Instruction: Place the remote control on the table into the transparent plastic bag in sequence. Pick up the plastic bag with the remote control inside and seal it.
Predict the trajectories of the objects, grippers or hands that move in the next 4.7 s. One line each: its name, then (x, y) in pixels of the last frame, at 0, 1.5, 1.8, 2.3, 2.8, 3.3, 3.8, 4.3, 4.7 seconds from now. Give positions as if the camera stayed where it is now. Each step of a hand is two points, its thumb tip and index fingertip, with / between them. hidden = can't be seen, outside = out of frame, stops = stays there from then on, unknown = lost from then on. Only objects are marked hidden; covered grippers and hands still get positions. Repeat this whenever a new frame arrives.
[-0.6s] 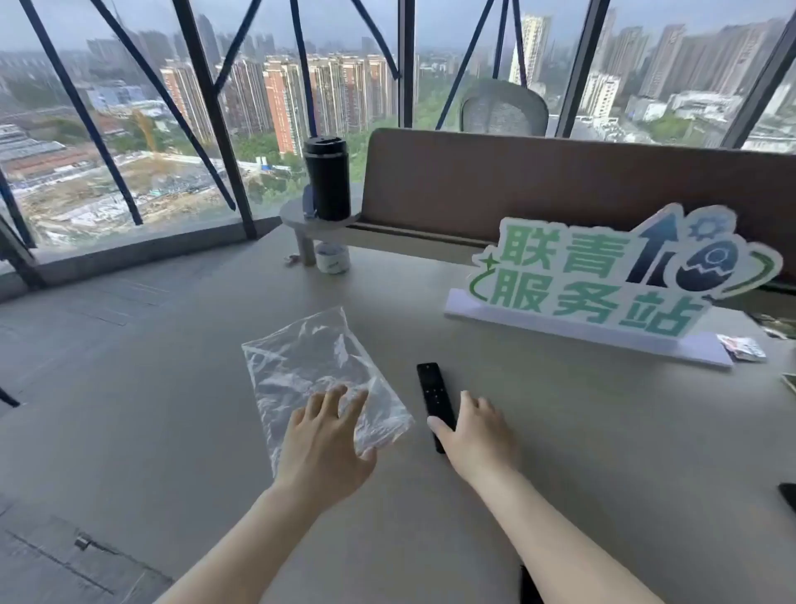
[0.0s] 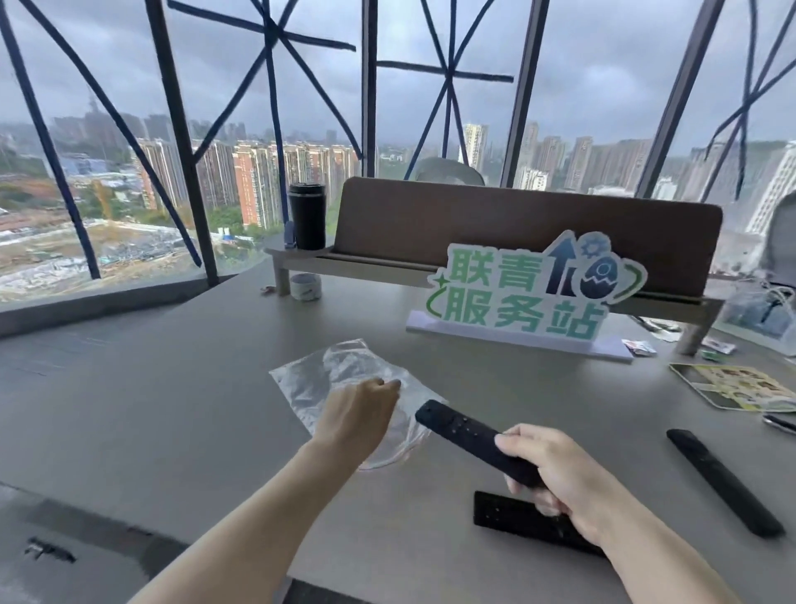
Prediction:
transparent zip plastic bag: (354, 401) (484, 444) (474, 452) (480, 457) (470, 459) (457, 447) (497, 395) (536, 432) (622, 449)
black remote control: (480, 443) (508, 467) (508, 467) (508, 467) (495, 460) (480, 452) (463, 444) (476, 495) (571, 513)
black remote control: (537, 523) (699, 530) (635, 516) (635, 516) (635, 516) (609, 501) (585, 487) outside outside
black remote control: (724, 481) (724, 481) (724, 481) (669, 476) (507, 473) (477, 442) (472, 417) (473, 459) (544, 476)
left hand: (371, 415)/(383, 409) (566, 417)/(562, 423) (532, 439)/(532, 445) (522, 457)/(503, 481) (494, 464)/(509, 449) (448, 502)/(476, 445) (425, 317)/(428, 317) (479, 327)/(477, 300) (528, 313)/(526, 315)
right hand: (498, 443)/(502, 459) (618, 492)/(617, 515) (711, 502)/(689, 480) (733, 514)/(740, 539) (566, 518)/(562, 544) (526, 480)/(528, 445) (589, 341)/(579, 335) (652, 322)/(640, 343) (694, 293)/(691, 279)

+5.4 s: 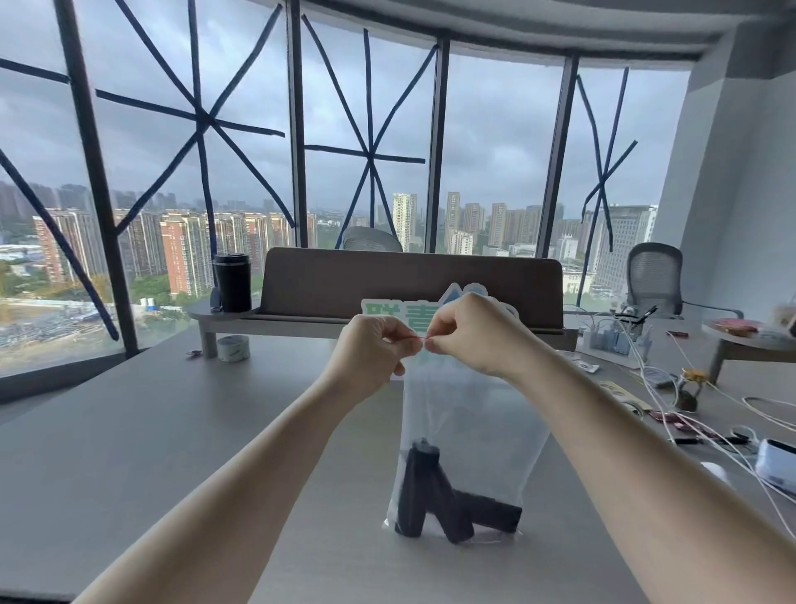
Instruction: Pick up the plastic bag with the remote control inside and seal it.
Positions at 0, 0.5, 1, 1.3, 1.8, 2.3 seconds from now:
transparent zip plastic bag: (466, 438) (456, 436) (414, 425) (401, 425) (324, 406) (262, 368)
black remote control: (412, 494) (407, 492) (364, 473) (346, 467) (271, 440) hidden
black remote control: (483, 511) (478, 508) (440, 498) (426, 504) (327, 451) hidden
black remote control: (443, 497) (438, 496) (395, 480) (377, 481) (299, 451) hidden
left hand: (420, 343)/(420, 347) (402, 340)/(405, 347) (346, 333)/(349, 338) (328, 322)/(330, 329) (262, 318)/(269, 317) (211, 359)/(214, 358)
right hand: (423, 339)/(426, 345) (438, 338)/(441, 350) (482, 345)/(489, 358) (480, 336)/(487, 351) (383, 305)/(385, 318) (306, 365)/(310, 373)

